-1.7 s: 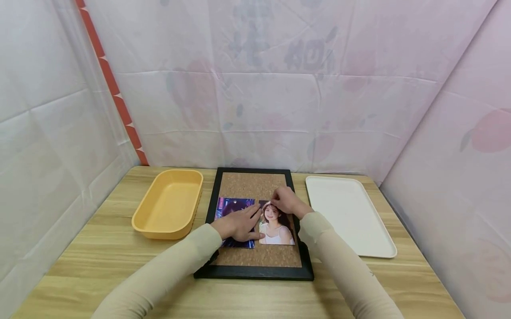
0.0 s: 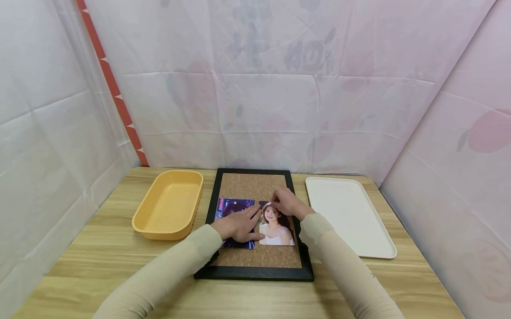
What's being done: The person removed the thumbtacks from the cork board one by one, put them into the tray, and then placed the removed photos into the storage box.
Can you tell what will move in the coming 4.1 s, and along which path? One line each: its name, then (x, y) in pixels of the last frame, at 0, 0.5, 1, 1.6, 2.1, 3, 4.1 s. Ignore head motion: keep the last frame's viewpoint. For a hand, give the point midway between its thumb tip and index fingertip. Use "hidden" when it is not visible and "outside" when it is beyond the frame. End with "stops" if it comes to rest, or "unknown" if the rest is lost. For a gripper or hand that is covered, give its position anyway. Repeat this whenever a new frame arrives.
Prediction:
small thumbtack: (271, 203) (271, 203) (271, 202) (271, 202) (272, 201) (276, 200) (282, 199)
right hand: (278, 207) (278, 205) (278, 204) (278, 204) (279, 203) (283, 201) (289, 201)

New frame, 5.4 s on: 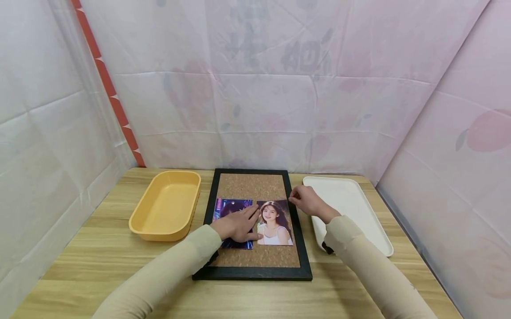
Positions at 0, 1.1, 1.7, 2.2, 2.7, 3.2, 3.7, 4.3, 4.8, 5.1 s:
small thumbtack: (289, 199) (296, 198) (299, 198) (303, 197) (305, 197) (307, 198) (311, 199) (313, 200) stops
right hand: (296, 200) (302, 199) (306, 199) (310, 198) (312, 198) (314, 199) (317, 199) (321, 201) (321, 204) (323, 205)

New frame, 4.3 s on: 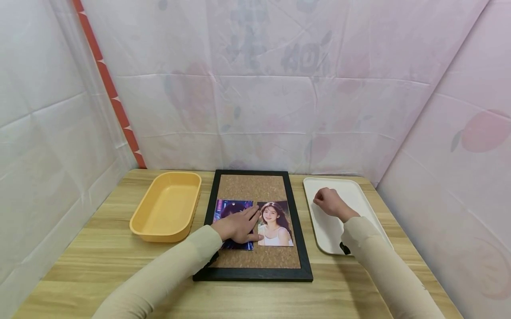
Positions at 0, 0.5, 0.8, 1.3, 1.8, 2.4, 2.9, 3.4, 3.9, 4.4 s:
right hand: (321, 202) (322, 205) (324, 206) (325, 207) (326, 208) (327, 204) (321, 201) (315, 199) (310, 200) (306, 201)

